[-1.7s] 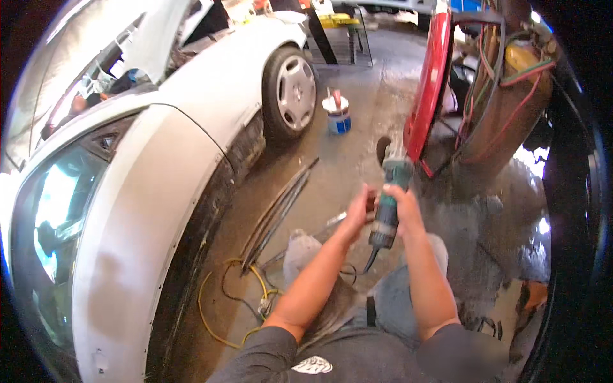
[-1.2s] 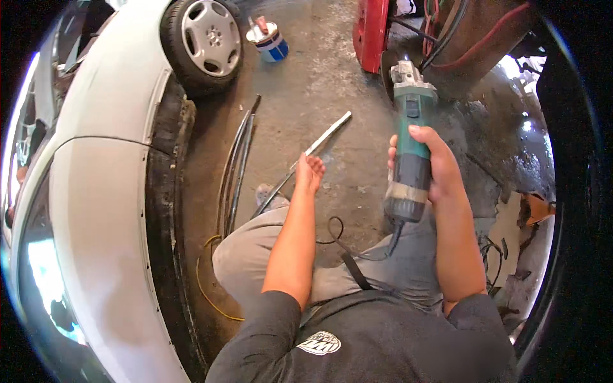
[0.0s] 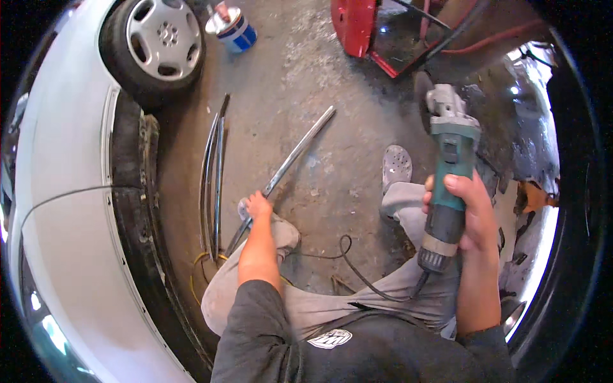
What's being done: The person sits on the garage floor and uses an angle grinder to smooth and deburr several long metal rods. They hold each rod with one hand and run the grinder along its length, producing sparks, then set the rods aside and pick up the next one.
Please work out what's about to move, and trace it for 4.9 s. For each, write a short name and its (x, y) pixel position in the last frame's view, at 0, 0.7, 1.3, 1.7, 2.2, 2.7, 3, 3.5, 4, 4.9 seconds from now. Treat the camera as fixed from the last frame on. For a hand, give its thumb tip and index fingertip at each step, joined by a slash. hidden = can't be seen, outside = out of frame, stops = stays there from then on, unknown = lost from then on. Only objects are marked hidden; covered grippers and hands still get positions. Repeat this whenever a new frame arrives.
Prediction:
green corded angle grinder: (450, 172) (428, 167) (399, 166) (343, 192) (313, 193) (289, 203) (289, 204) (295, 209) (366, 174) (320, 200)
long curved metal strip: (283, 170) (263, 211) (303, 273) outside outside outside outside outside (277, 359) (261, 216)
left hand: (264, 199)/(256, 193) (222, 258)/(217, 247) (242, 280)/(242, 270) (185, 250)/(238, 236) (267, 201)/(263, 176) (270, 208)/(266, 178) (267, 209)/(262, 181) (246, 214)/(256, 197) (137, 232)/(148, 231) (128, 258)/(127, 250)
right hand: (449, 172)/(440, 166) (421, 160)/(411, 152) (387, 179)/(390, 149) (327, 200)/(330, 181) (303, 211)/(300, 176) (288, 245)/(275, 196) (288, 242)/(276, 194) (280, 240)/(283, 194) (345, 180)/(354, 157) (309, 207)/(320, 187)

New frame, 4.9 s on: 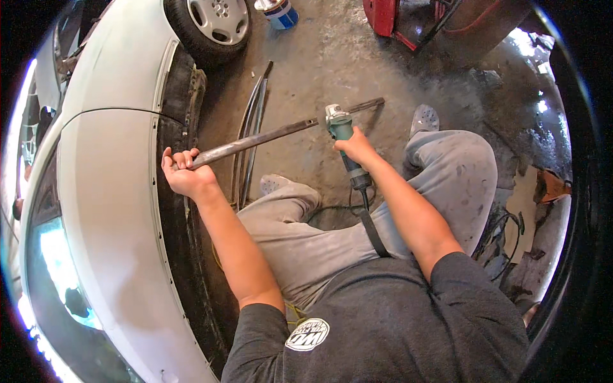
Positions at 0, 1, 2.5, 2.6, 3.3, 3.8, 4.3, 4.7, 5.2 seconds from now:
green corded angle grinder: (346, 144) (300, 163) (336, 158) (342, 153) (284, 181) (346, 151) (283, 180) (331, 161) (303, 177)
long curved metal strip: (292, 128) (302, 129) (291, 133) (292, 134) (293, 139) (295, 139) (294, 141) (293, 143) (301, 141)
left hand: (166, 157)/(168, 149) (175, 162)/(172, 154) (171, 162)/(173, 156) (169, 161)/(173, 158) (177, 164)/(182, 164) (177, 167)/(183, 167) (179, 170)/(187, 170) (182, 176)/(188, 173) (189, 179)/(191, 180)
right hand: (335, 147)/(346, 134) (296, 175)/(304, 149) (324, 160)/(334, 147) (329, 156)/(340, 147) (284, 197)/(291, 165) (333, 157)/(346, 146) (283, 193)/(288, 162) (322, 165)/(335, 149) (301, 189)/(310, 163)

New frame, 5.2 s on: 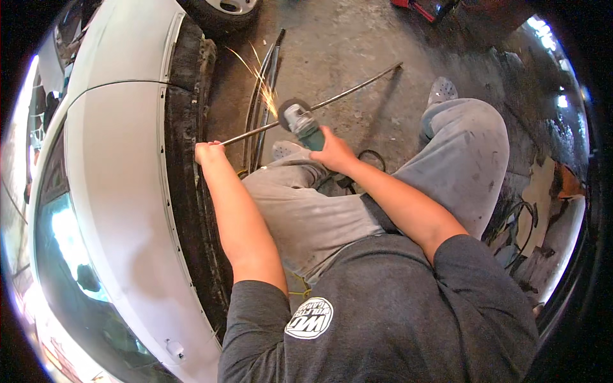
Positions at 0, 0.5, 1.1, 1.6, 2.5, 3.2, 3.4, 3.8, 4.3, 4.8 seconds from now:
green corded angle grinder: (316, 142) (363, 120) (372, 121) (371, 115) (352, 128) (338, 130) (309, 136) (344, 120) (301, 135) (352, 115)
long curved metal strip: (316, 106) (316, 110) (322, 114) (320, 109) (305, 105) (295, 104) (311, 94) (302, 98) (310, 89) (304, 93)
left hand: (200, 144)/(202, 145) (205, 150)/(206, 148) (204, 158)/(211, 155) (203, 149)/(207, 148) (189, 131)/(195, 130) (181, 134)/(190, 126) (186, 129)/(189, 122) (188, 128)/(190, 125) stops
right hand: (313, 154)/(323, 128) (352, 122)/(368, 112) (360, 120)/(376, 112) (360, 118)/(377, 105) (337, 133)/(350, 117) (322, 137)/(334, 119) (300, 147)/(313, 124) (333, 123)/(343, 112) (295, 147)/(307, 121) (337, 121)/(349, 107)

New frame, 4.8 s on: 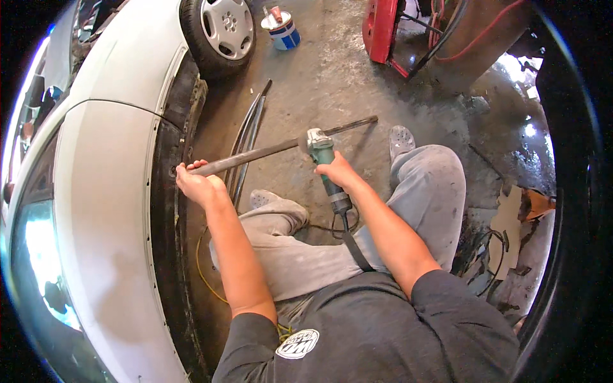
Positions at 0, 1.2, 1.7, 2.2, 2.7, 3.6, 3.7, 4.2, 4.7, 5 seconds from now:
green corded angle grinder: (328, 168) (291, 177) (323, 166) (321, 172) (283, 178) (304, 163) (322, 158) (293, 167) (333, 151) (313, 153)
long curved metal strip: (286, 146) (298, 141) (287, 148) (283, 146) (290, 143) (257, 149) (278, 141) (254, 149) (295, 131) (278, 133)
left hand: (179, 165)/(181, 166) (180, 167)/(181, 163) (178, 170)/(180, 165) (173, 172)/(181, 167) (182, 170)/(183, 166) (181, 164)/(185, 157) (180, 166)/(184, 159) (174, 165)/(178, 157) (169, 165)/(176, 156) (168, 159)/(175, 149)
right hand: (314, 172)/(324, 160) (286, 188)/(295, 164) (314, 173)/(325, 160) (310, 177)/(320, 162) (282, 192)/(292, 165) (299, 170)/(304, 151) (311, 163)/(316, 148) (289, 178)/(300, 152) (323, 152)/(334, 142) (306, 161)/(318, 143)

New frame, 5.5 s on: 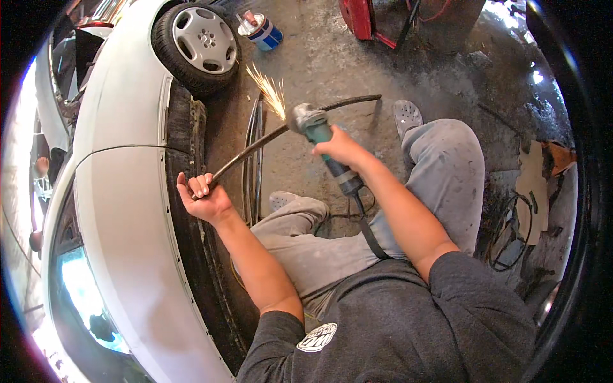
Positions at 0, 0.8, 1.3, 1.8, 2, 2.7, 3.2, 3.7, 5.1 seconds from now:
green corded angle grinder: (325, 144) (306, 153) (360, 127) (357, 132) (352, 134) (329, 148) (328, 148) (343, 142) (369, 130)
long curved metal strip: (282, 131) (258, 143) (277, 124) (279, 127) stops
left hand: (176, 185)/(179, 173) (178, 184)/(179, 171) (168, 180)/(173, 159) (167, 199)/(181, 176) (169, 197)/(182, 178) (171, 196)/(184, 180) (169, 197)/(182, 182) (170, 193)/(181, 180) (166, 198)/(175, 171)
right hand: (315, 152)/(324, 134) (302, 165)/(311, 137) (348, 127)/(359, 120) (345, 133)/(355, 124) (340, 138)/(349, 127) (324, 156)/(333, 131) (320, 160)/(328, 134) (334, 152)/(341, 131) (358, 131)/(367, 120)

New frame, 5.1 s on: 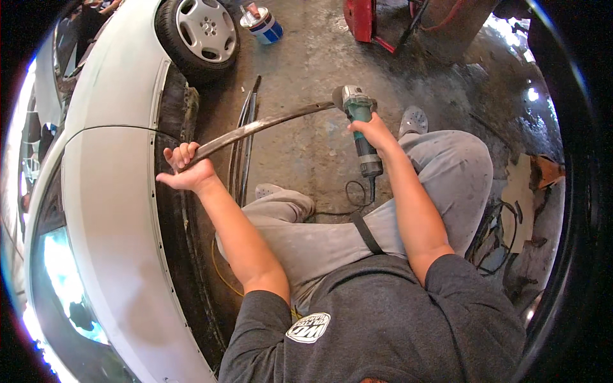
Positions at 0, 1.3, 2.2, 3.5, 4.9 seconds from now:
green corded angle grinder: (361, 127) (358, 132) (350, 142) (316, 153) (365, 133)
long curved metal strip: (274, 121) (279, 121) (280, 129) (263, 135) (272, 133)
left hand: (153, 180)/(165, 152) (154, 182)/(170, 156) (156, 183)/(173, 166) (161, 171)/(177, 163) (165, 171)/(180, 162)
right hand: (350, 127)/(360, 118) (345, 133)/(356, 124) (339, 146)/(350, 132) (309, 167)/(317, 141) (351, 133)/(358, 127)

